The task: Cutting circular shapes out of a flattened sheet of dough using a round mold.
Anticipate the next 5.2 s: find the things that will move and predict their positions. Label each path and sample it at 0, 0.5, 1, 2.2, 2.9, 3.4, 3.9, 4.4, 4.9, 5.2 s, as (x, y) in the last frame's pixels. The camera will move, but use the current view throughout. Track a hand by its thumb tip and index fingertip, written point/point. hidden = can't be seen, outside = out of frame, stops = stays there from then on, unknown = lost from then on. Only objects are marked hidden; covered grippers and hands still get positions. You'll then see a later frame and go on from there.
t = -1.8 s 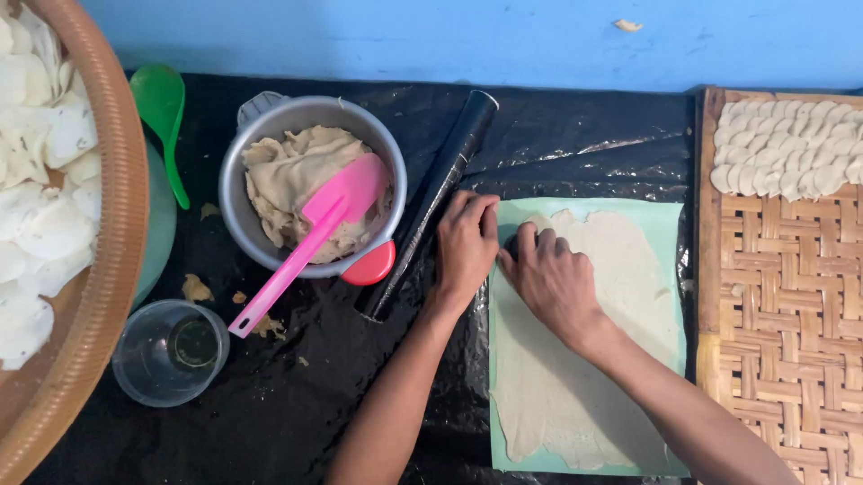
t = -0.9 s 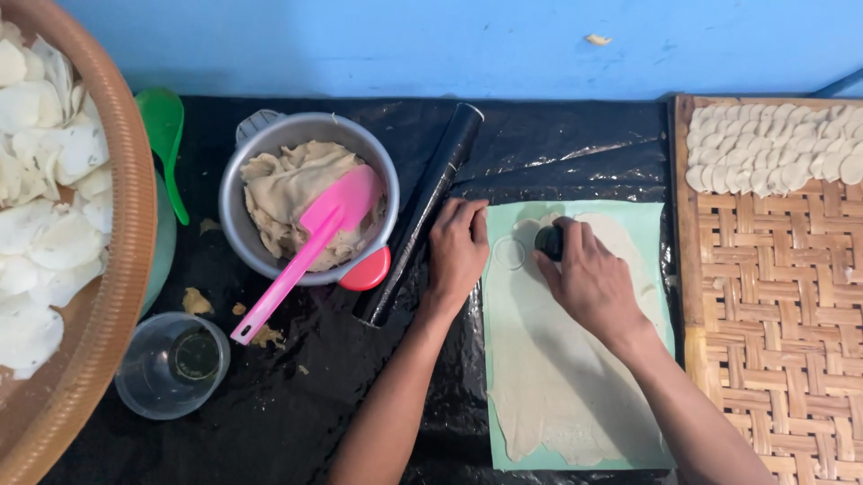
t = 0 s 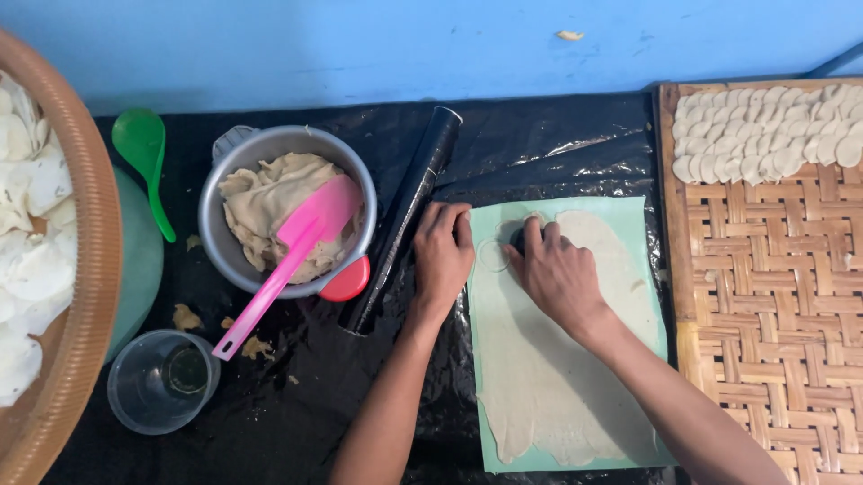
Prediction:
small dark round mold: (522, 240) (565, 238) (553, 237) (586, 232) (648, 221) (496, 287) (485, 283) (504, 279) (523, 279) (519, 279)
right hand: (507, 249)/(538, 227) (549, 251)/(583, 231) (538, 245)/(570, 235) (568, 234)/(606, 235) (632, 216)/(660, 216) (482, 302)/(510, 273) (473, 298)/(502, 283) (491, 286)/(519, 272) (507, 289)/(540, 276) (506, 293)/(536, 275)

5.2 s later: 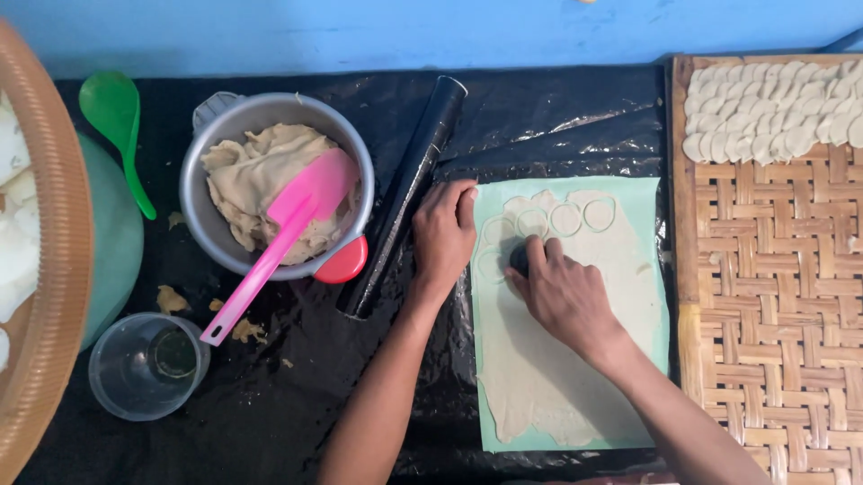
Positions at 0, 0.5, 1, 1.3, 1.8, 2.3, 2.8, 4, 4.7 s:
small dark round mold: (522, 257) (535, 253) (558, 250) (553, 252) (553, 251) (597, 250) (589, 248) (621, 245) (661, 223)
right hand: (508, 271)/(539, 253) (521, 263)/(549, 245) (543, 262)/(576, 246) (539, 264)/(570, 249) (540, 263)/(570, 246) (581, 260)/(614, 246) (574, 254)/(608, 245) (604, 254)/(638, 247) (646, 219)/(670, 216)

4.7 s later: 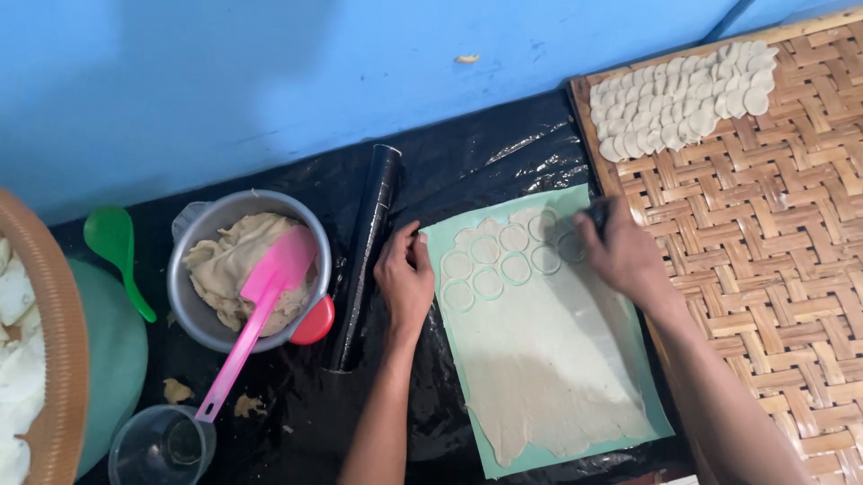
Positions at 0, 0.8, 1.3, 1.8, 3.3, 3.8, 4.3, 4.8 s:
small dark round mold: (596, 217) (517, 240) (460, 286) (457, 285) (487, 273) (526, 266) stops
green sheet with flattened dough: (537, 327) (529, 285) (529, 280) (530, 280) (533, 285) stops
left hand: (420, 236)/(416, 224) (414, 196)/(414, 193) stops
right hand: (579, 217)/(603, 208) (503, 252)/(527, 220) (447, 301)/(472, 275) (447, 300)/(470, 277) (475, 283)/(502, 265) (513, 279)/(539, 254) (507, 280)/(532, 259) (511, 272)/(538, 257)

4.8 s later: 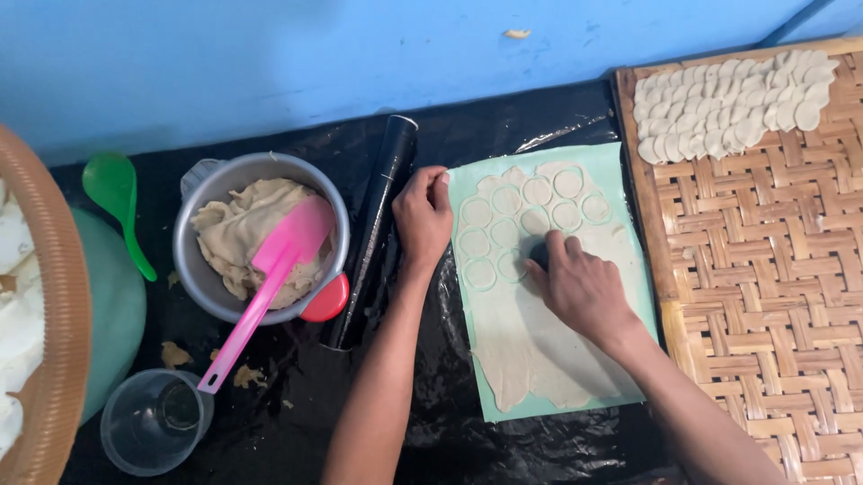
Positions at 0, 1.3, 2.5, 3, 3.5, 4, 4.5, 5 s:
small dark round mold: (541, 255) (572, 248) (604, 240) (605, 446) (567, 359) (476, 264) (472, 264) (499, 252)
green sheet with flattened dough: (550, 280) (549, 285) (552, 286) (561, 284) (539, 233) stops
left hand: (444, 174)/(443, 172) (445, 177)/(444, 174) (445, 179)/(445, 176) (451, 174)/(448, 178) (449, 178)/(432, 150) stops
right hand: (530, 261)/(559, 249) (557, 250)/(590, 242) (589, 248)/(625, 241) (605, 459)/(607, 421) (554, 367)/(578, 338) (462, 281)/(480, 239) (457, 280)/(486, 255) (479, 265)/(509, 243)

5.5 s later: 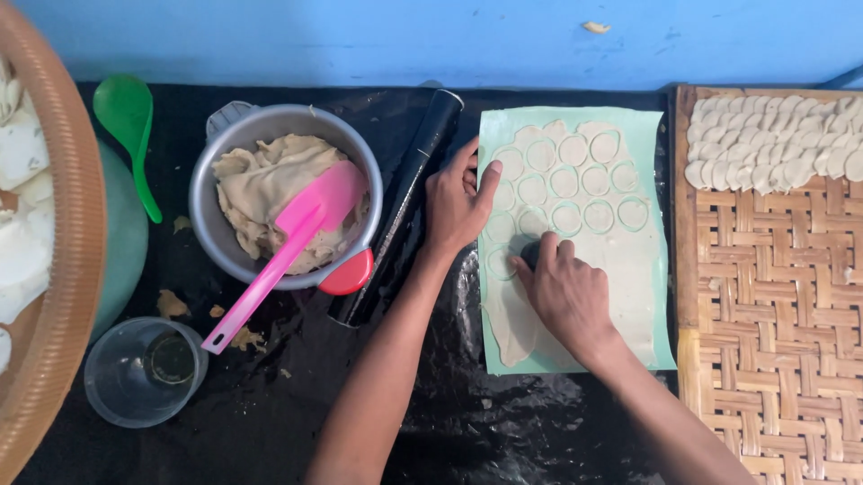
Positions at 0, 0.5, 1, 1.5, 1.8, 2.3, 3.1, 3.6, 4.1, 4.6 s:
small dark round mold: (533, 255) (537, 258) (577, 263) (564, 257) (564, 253) (615, 256) (603, 257) (642, 257) (638, 254) (603, 333)
left hand: (498, 164)/(481, 136) (481, 168)/(485, 134) stops
right hand: (512, 263)/(553, 257) (522, 268)/(557, 248) (560, 271)/(597, 251) (545, 265)/(580, 248) (549, 260)/(584, 244) (593, 260)/(634, 247) (588, 261)/(626, 252) (620, 259)/(659, 257) (622, 257)/(660, 259) (591, 344)/(602, 328)

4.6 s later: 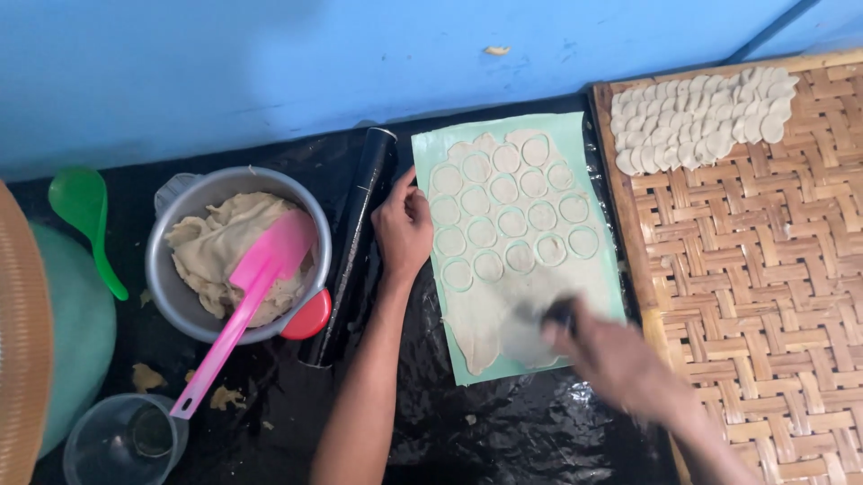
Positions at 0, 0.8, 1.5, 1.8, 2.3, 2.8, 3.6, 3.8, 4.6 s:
small dark round mold: (560, 317) (487, 277) (461, 280) (462, 277) (459, 278) (475, 270) (484, 307) (481, 307) (501, 277)
green sheet with flattened dough: (514, 247) (508, 209) stops
left hand: (418, 193)/(417, 167) (419, 183)/(417, 175) (421, 183)/(416, 174) (422, 183)/(417, 171) (425, 186)/(418, 171) (424, 186)/(417, 173) (417, 196)/(416, 171) (420, 200)/(419, 168) (428, 211)/(417, 174)
right hand: (549, 329)/(561, 313) (481, 296)/(489, 263) (458, 301)/(458, 257) (443, 295)/(463, 259) (447, 297)/(460, 261) (462, 284)/(482, 261) (472, 327)/(489, 293) (471, 322)/(489, 289) (486, 290)/(504, 263)

